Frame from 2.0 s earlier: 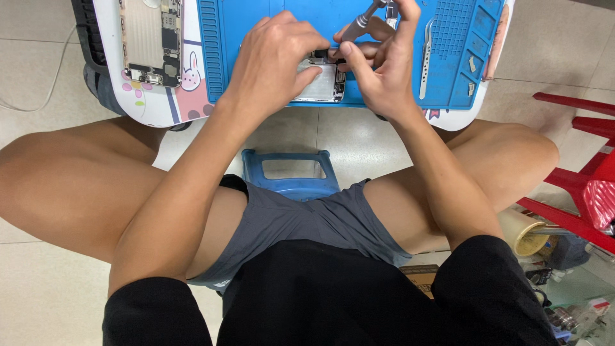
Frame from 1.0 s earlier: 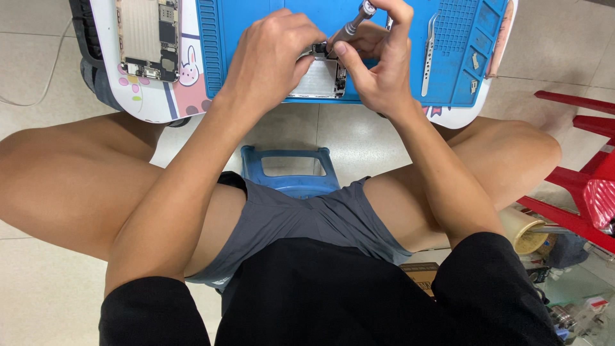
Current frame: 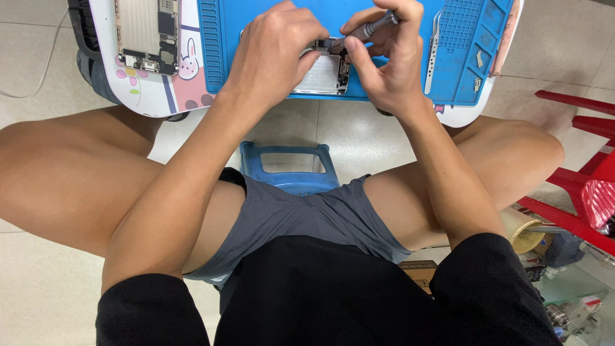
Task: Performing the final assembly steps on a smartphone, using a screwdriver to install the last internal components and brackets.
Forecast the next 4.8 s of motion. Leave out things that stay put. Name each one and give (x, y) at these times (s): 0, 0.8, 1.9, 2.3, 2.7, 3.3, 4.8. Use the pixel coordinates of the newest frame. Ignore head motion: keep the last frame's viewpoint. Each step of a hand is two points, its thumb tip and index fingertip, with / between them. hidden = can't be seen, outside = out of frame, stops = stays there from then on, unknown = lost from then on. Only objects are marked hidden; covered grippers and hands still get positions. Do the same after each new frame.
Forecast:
silver precision screwdriver: (368, 30) (364, 34) (364, 36) (363, 37) (363, 40) (366, 37) (341, 51)
left hand: (319, 51)/(321, 39) (319, 51)/(319, 42) (319, 51)/(322, 40) (318, 51)/(321, 40) (317, 50)/(321, 39) (318, 55)/(322, 38) (304, 93)/(308, 50)
right hand: (350, 36)/(377, 6) (344, 41)/(368, 13) (346, 43)/(371, 19) (345, 45)/(370, 22) (345, 46)/(368, 24) (348, 44)/(373, 22) (349, 58)/(346, 45)

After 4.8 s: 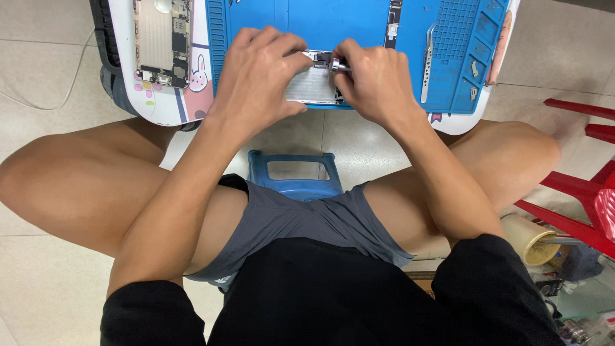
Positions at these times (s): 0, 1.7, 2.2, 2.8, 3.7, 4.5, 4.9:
silver precision screwdriver: (338, 64) (436, 17) (483, 26) (438, 35) (368, 48) (412, 46) (423, 35)
open silver phone housing: (303, 82) (320, 58) (339, 37) (348, 52) (332, 8) stops
left hand: (303, 104)/(306, 65) (294, 90)/(291, 36) (307, 65)/(315, 8) (323, 69)/(331, 31) (348, 34)/(359, 37) (362, 41)/(368, 53) (372, 34)/(374, 46)
right hand: (346, 71)/(342, 59) (433, 18)/(442, 25) (474, 7)/(485, 26) (499, 20)/(510, 35) (362, 48)/(361, 37) (366, 44)/(387, 47) (393, 21)/(396, 35)

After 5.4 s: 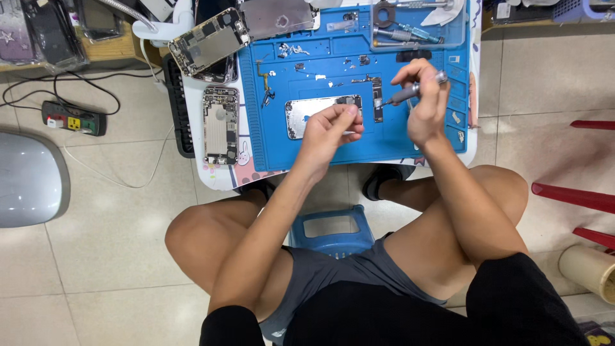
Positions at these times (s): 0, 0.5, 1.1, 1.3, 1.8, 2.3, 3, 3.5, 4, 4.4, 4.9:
silver precision screwdriver: (411, 91) (434, 68) (454, 46) (432, 51) (448, 53) (455, 55) (449, 53) (434, 56) (438, 58) stops
left hand: (356, 110)/(362, 114) (357, 137)/(362, 140) (365, 65)/(369, 62) (369, 69)/(378, 64) (373, 71)/(387, 67) (373, 67)/(386, 65) (378, 64)/(390, 62) (370, 62)/(385, 60) (368, 63)/(382, 64) (372, 63)/(385, 66) (378, 60)/(389, 64)
right hand: (430, 69)/(395, 82) (417, 64)/(415, 60) (434, 42)/(424, 44) (416, 44)/(408, 49) (429, 46)/(418, 51) (427, 43)/(417, 50) (424, 47)/(421, 47) (412, 49)/(410, 49) (415, 48)/(411, 51) (417, 48)/(412, 52) (420, 45)/(413, 51)

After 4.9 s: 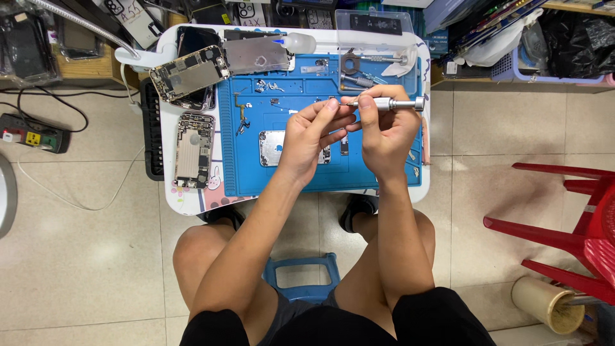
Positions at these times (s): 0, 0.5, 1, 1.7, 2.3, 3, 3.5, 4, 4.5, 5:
silver precision screwdriver: (383, 104) (384, 101) (393, 101) (394, 101) (391, 99) (389, 100) (390, 100) (390, 101) (387, 101) (369, 113)
left hand: (334, 102)/(344, 106) (336, 104)/(341, 105) (337, 104)/(344, 101) (338, 105)/(344, 103) (336, 105)/(343, 100) (336, 105)/(342, 100) (338, 104)/(344, 100) (338, 104)/(345, 98) (332, 101)/(341, 96) (303, 131)/(303, 126)
right hand: (366, 93)/(361, 98) (365, 91)/(361, 97) (376, 88)/(368, 94) (377, 90)/(368, 95) (376, 88)/(367, 94) (372, 89)/(364, 94) (372, 89)/(364, 95) (374, 90)/(366, 96) (373, 89)/(364, 94) (352, 109)/(352, 112)

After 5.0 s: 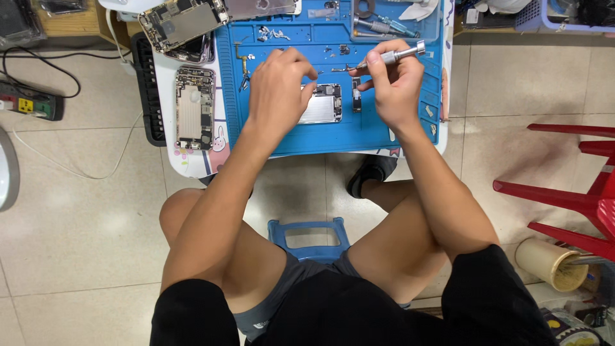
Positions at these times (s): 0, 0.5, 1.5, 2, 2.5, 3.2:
silver precision screwdriver: (389, 58) (353, 69) (345, 79) stops
right hand: (370, 54)/(370, 57) (336, 72)/(339, 77) (328, 86)/(331, 86) (327, 87)/(330, 87) (326, 87)/(329, 88) (322, 88)/(332, 70)

